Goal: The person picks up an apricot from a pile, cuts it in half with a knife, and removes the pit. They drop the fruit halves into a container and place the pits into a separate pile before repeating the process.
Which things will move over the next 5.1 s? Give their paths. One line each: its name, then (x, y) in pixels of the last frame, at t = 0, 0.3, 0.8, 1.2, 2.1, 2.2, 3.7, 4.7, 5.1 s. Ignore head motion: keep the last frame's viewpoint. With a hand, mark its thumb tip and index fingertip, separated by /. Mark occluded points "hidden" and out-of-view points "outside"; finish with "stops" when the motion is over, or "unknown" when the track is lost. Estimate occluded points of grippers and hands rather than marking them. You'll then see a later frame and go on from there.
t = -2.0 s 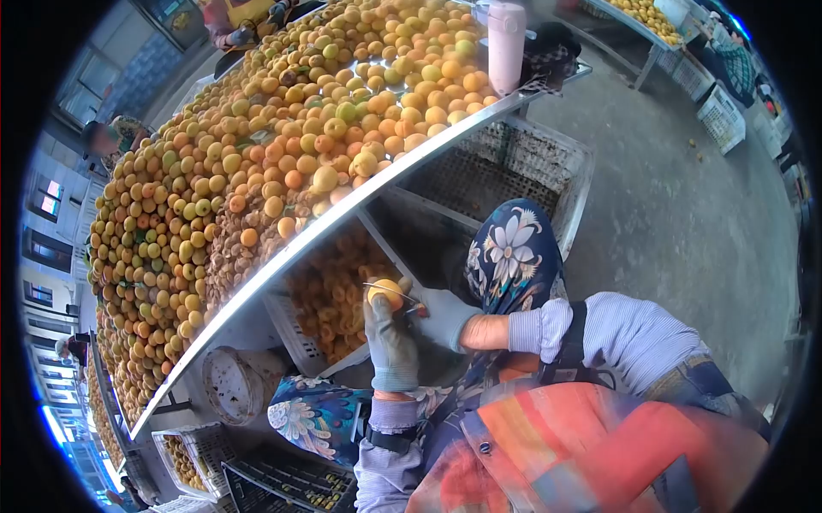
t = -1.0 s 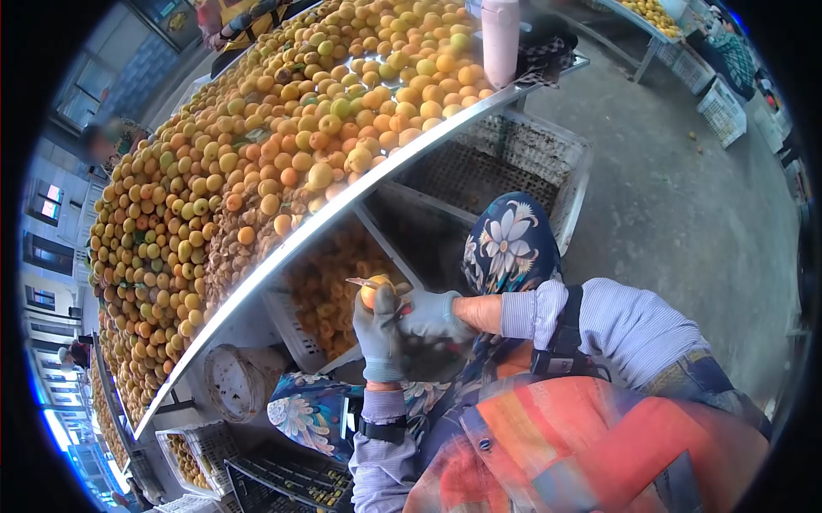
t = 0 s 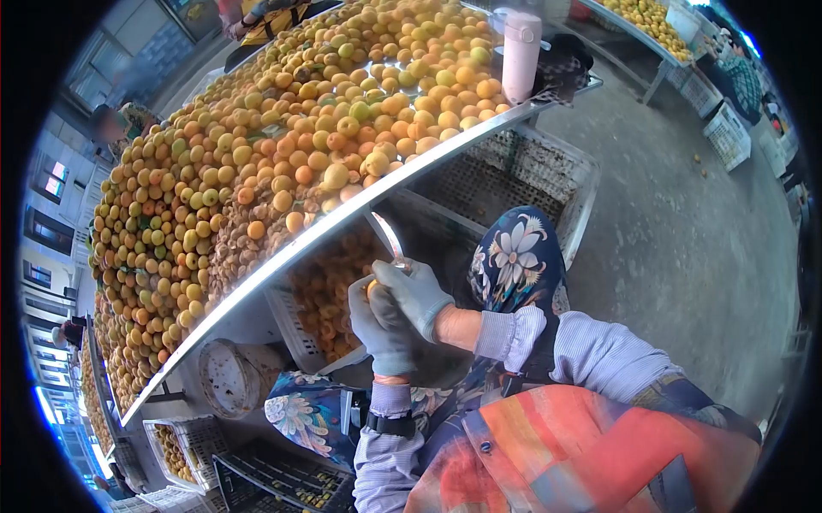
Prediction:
curved knife with red handle: (402, 264) (363, 281) (377, 281) (355, 249) (384, 239) (392, 241) (480, 159) (398, 283) (513, 126)
yellow-orange apricot: (376, 291) (369, 308) (353, 314) (324, 328) (389, 333) (392, 332) (379, 299) (388, 312) (369, 314)
left hand: (384, 283)/(375, 280) (350, 295)/(371, 281) (321, 310)/(354, 295) (298, 328)/(330, 304) (361, 322)/(373, 311) (354, 320)/(385, 312) (355, 284)/(392, 280) (355, 280)/(392, 290) (357, 302)/(361, 304)
right hand: (377, 266)/(380, 280) (345, 295)/(362, 295) (364, 298)/(359, 295) (341, 261)/(337, 254) (358, 240)/(348, 238) (370, 238)/(360, 238) (452, 180)/(449, 161) (393, 288)/(389, 279) (487, 133)/(487, 129)

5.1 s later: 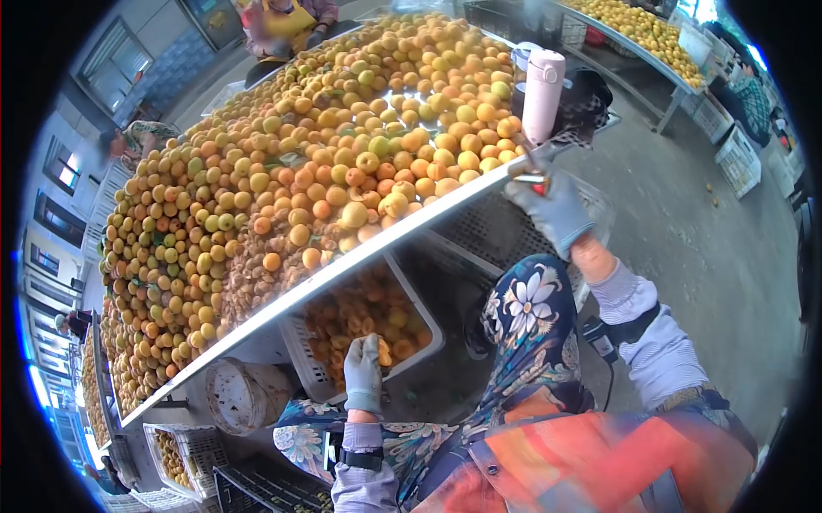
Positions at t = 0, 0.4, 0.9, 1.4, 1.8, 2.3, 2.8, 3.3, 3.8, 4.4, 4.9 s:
curved knife with red handle: (536, 178) (466, 259) (476, 283) (484, 261) (451, 310) (449, 338) (463, 290) (455, 279) (436, 332) (447, 306) (444, 297)
yellow apricot: hidden hidden hidden (365, 171) (402, 310) (404, 351) (441, 374) (445, 376) (399, 371) (431, 386) (450, 395)
left hand: (371, 340)/(374, 341) (354, 273)/(339, 257) (377, 168)/(357, 143) (374, 181)/(359, 159) (417, 327)/(395, 285) (424, 369)/(397, 328) (460, 392)/(435, 350) (461, 385)/(439, 354) (418, 384)/(387, 348) (443, 404)/(424, 362) (457, 407)/(443, 368)
right hand: (509, 186)/(509, 180) (445, 263)/(438, 265) (458, 281)/(447, 288) (465, 262)/(456, 269) (442, 329)/(438, 325) (438, 351)/(434, 342) (435, 291)/(416, 284) (430, 285)/(419, 280) (422, 352)/(414, 347) (410, 323)/(395, 315) (416, 306)/(405, 310)

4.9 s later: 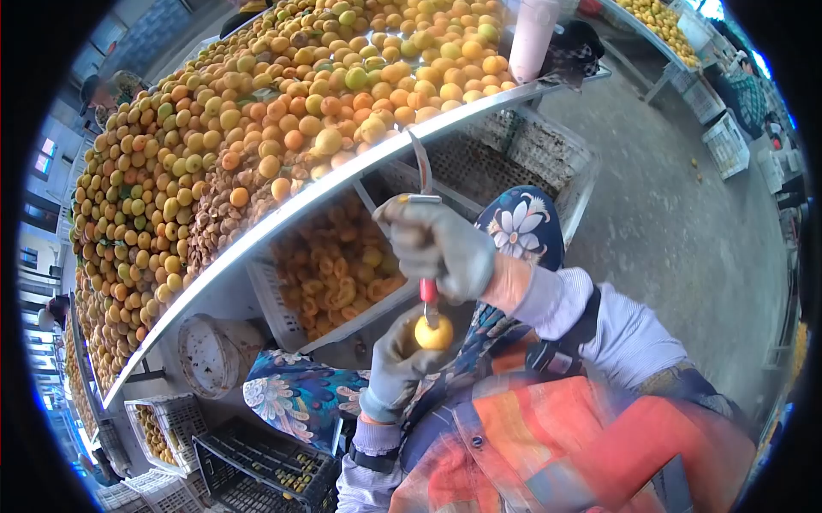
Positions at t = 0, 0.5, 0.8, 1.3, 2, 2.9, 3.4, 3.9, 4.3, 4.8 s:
curved knife with red handle: (426, 212) (414, 288) (410, 309) (408, 297) (393, 285) (396, 276) (396, 280) (395, 279) (394, 285) (393, 291)
yellow apricot: (433, 332) (371, 308) (363, 304) (368, 287) (363, 278) (364, 270) (366, 269) (369, 268) (373, 276) (368, 276)
left hand: (441, 344)/(423, 302) (393, 327)/(362, 283) (382, 321)/(351, 277) (385, 300)/(357, 268) (378, 280)/(358, 254) (386, 274)/(355, 251) (375, 271)/(370, 258) (376, 270)/(370, 260) (381, 272)/(373, 262) (373, 268)/(373, 265)
right hand: (395, 222)/(383, 226) (400, 305)/(402, 303) (407, 323)/(408, 317) (406, 310)/(396, 289) (393, 298)/(387, 279) (392, 286)/(393, 274) (396, 289)/(393, 274) (393, 290)/(393, 279) (394, 295)/(397, 284) (388, 312)/(387, 319)

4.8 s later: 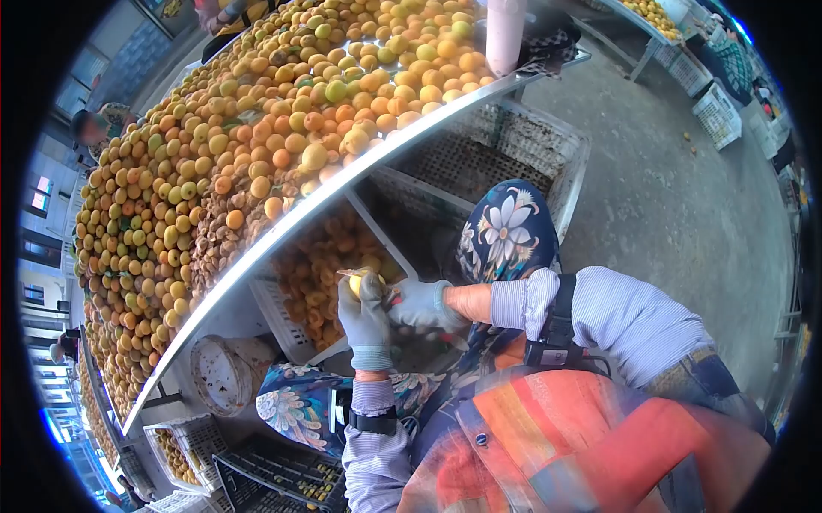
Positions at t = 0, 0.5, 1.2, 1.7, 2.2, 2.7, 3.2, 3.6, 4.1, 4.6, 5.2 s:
curved knife with red handle: (390, 296) (402, 256) (375, 267) (394, 264) (390, 258) (405, 235) (403, 206) (393, 216) (395, 230) (422, 231) (413, 230)
yellow apricot: (363, 285) (351, 288) (355, 294) (379, 278) (370, 273) (356, 293) (406, 308) (423, 311) (428, 310) stops
left hand: (368, 276)/(368, 274) (352, 285)/(347, 270) (320, 286)/(347, 277) (304, 290)/(335, 274) (331, 286)/(308, 273) (375, 301)/(350, 280) (413, 318)/(400, 285) (424, 320)/(412, 293) (433, 320)/(423, 298) stops
right hand: (387, 318)/(387, 325) (377, 269)/(378, 271) (352, 272)/(355, 275) (372, 248)/(369, 268) (369, 248)/(364, 263) (382, 228)/(373, 231) (364, 216)/(357, 210) (361, 235)/(351, 231) (368, 241)/(354, 232) (393, 222)/(388, 225) (385, 228)/(381, 233)

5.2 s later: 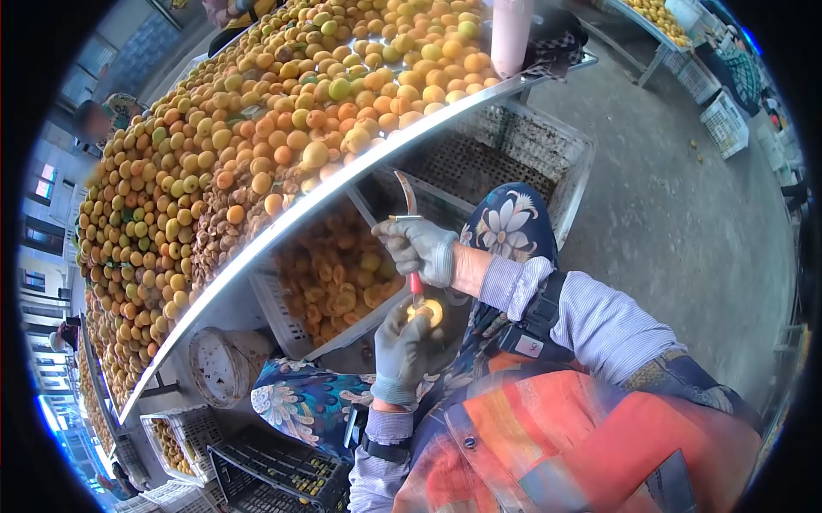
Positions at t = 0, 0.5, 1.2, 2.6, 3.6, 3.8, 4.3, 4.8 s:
curved knife with red handle: (411, 231) (416, 231) (496, 113) (498, 132) (497, 133) (498, 126) (502, 124) (507, 114)
yellow apricot: (425, 313) (419, 307) (434, 216) hidden hidden hidden hidden hidden
left hand: (426, 317)/(424, 300) (417, 314)/(420, 289) (442, 204)/(443, 195) (468, 87)/(470, 62) (436, 43)/(432, 22) (472, 36)/(471, 20) (416, 66)/(411, 57) (450, 25)/(451, 5)
right hand: (383, 227)/(378, 232) (391, 218)/(384, 224) (497, 81)/(488, 80) (477, 123)/(464, 119) (475, 132)/(461, 126) (479, 124)/(465, 124) (483, 117)/(465, 120) (486, 110)/(472, 113)

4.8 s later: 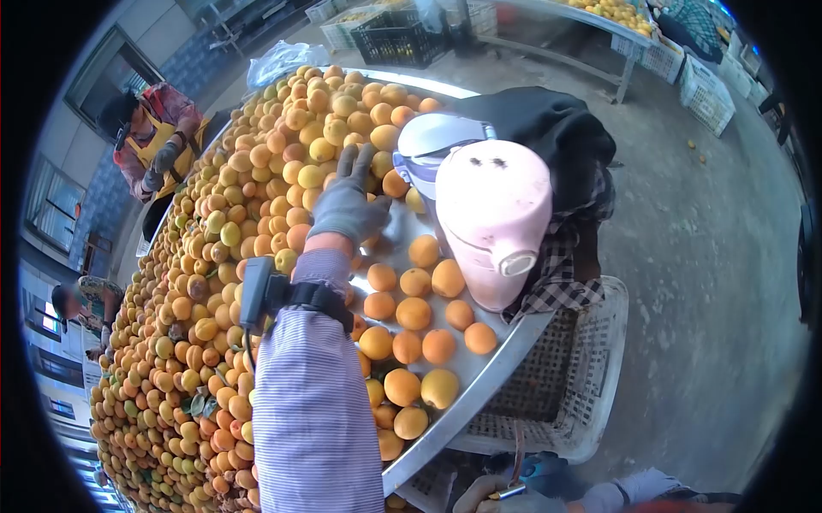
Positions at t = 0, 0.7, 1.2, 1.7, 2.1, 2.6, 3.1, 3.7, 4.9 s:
curved knife with red handle: (512, 487) (511, 487) outside outside outside outside outside outside outside
orange apricot: hidden hidden (303, 391) outside outside outside outside outside outside
left hand: (381, 192)/(370, 148) (389, 274)/(373, 259) (320, 406)/(292, 381) outside outside outside outside outside outside
right hand: (479, 507)/(459, 511) (482, 499)/(459, 498) outside/(443, 512) outside outside outside outside outside outside

